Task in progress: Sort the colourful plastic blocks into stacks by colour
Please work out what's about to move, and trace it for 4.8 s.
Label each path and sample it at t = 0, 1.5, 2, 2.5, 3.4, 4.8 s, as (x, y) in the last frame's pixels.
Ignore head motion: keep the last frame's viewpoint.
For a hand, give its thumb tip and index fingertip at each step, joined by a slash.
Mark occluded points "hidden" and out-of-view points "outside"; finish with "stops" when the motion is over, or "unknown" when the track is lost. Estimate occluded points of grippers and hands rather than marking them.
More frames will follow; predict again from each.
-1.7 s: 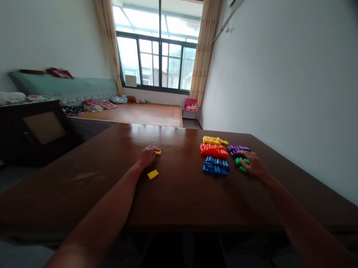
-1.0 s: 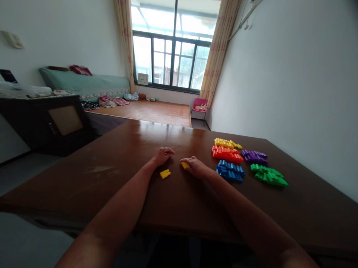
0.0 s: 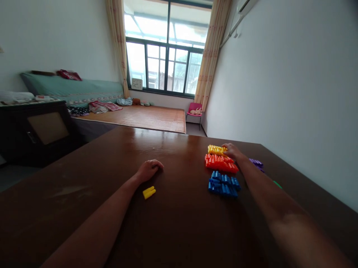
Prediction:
yellow plastic block: (149, 192) (209, 147) hidden hidden hidden hidden
bunch of green blocks: (277, 185) (277, 185) (277, 185) (277, 185) (277, 185) (256, 183)
left hand: (157, 168)/(163, 169) (157, 166)/(161, 167) (157, 166)/(161, 167) (156, 165)/(160, 165) (167, 172)/(167, 163) (217, 196)/(216, 169)
right hand: (225, 153)/(222, 147) (209, 152)/(204, 145) (211, 146)/(210, 141) (178, 204)/(172, 194) (183, 203)/(176, 195) (260, 175)/(257, 175)

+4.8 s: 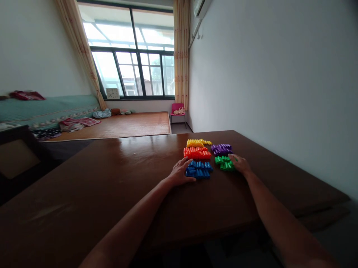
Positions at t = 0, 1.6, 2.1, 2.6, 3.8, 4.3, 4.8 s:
bunch of blue blocks: (199, 170) (130, 161) (131, 168) (131, 168) hidden hidden hidden
bunch of green blocks: (224, 163) (145, 166) (138, 161) (138, 161) hidden hidden hidden
bunch of orange blocks: (197, 153) (197, 153) (190, 153) (160, 164) (116, 173) stops
bunch of yellow blocks: (198, 143) (198, 143) (198, 143) (198, 143) (192, 145) (169, 154) (143, 161)
left hand: (194, 181)/(192, 160) (149, 163)/(152, 159) (166, 182)/(171, 178) (163, 180)/(164, 166) (151, 167)/(153, 160) (166, 183)/(169, 175) (139, 167)/(142, 162)
right hand: (229, 156)/(228, 156) (182, 136)/(179, 137) (191, 147)/(195, 149) (162, 149)/(159, 152) (190, 137)/(194, 140) (169, 152)/(171, 152) (146, 141)/(143, 143)

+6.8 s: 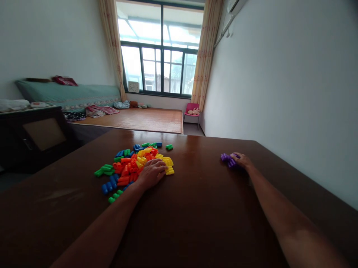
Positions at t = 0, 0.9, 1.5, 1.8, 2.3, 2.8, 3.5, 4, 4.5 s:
bunch of purple blocks: (230, 160) (160, 161) (182, 153) stops
left hand: (165, 172)/(169, 170) (152, 163)/(154, 152) (112, 153)/(109, 140) (99, 153)/(102, 146) (109, 167)/(110, 165) (128, 164)/(128, 162) (170, 165)/(169, 162) unknown
right hand: (231, 155)/(232, 154) (150, 146)/(151, 152) (166, 148)/(163, 149) (172, 168)/(177, 159) (181, 167)/(182, 164) (184, 155)/(182, 157) (191, 151)/(187, 155) (199, 152)/(193, 155) (199, 154)/(195, 156)

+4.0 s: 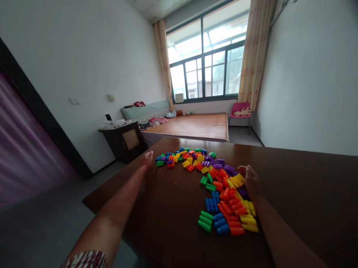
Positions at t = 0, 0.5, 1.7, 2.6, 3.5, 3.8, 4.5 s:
right hand: (249, 165)/(240, 167) (250, 168)/(244, 170) (248, 167)/(242, 169) (249, 165)/(243, 165) (247, 164)/(240, 166) (245, 168)/(241, 169) (263, 177)/(255, 174)

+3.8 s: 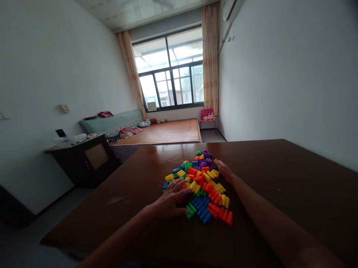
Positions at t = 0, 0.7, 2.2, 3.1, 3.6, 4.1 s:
left hand: (189, 215)/(194, 190) (190, 184)/(191, 173) (178, 169)/(181, 170) stops
right hand: (215, 161)/(212, 163) (227, 164)/(222, 164) (216, 186)/(213, 175) (226, 223)/(221, 212) (198, 192)/(193, 186) (200, 183)/(193, 178)

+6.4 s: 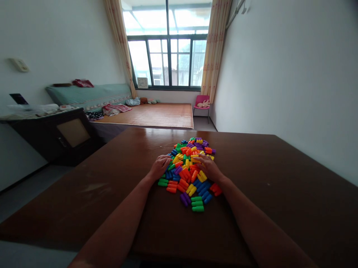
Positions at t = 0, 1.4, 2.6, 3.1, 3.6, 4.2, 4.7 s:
yellow plastic block: (195, 159) (221, 146) (223, 142) stops
yellow plastic block: hidden (210, 159) (210, 159) (210, 159) (230, 150) (225, 147) (224, 146)
right hand: (198, 164)/(194, 158) (222, 147)/(221, 144) (216, 154)/(214, 154) (213, 164)/(211, 159) (232, 147)/(230, 148) (228, 150)/(226, 147) (225, 149)/(224, 144)

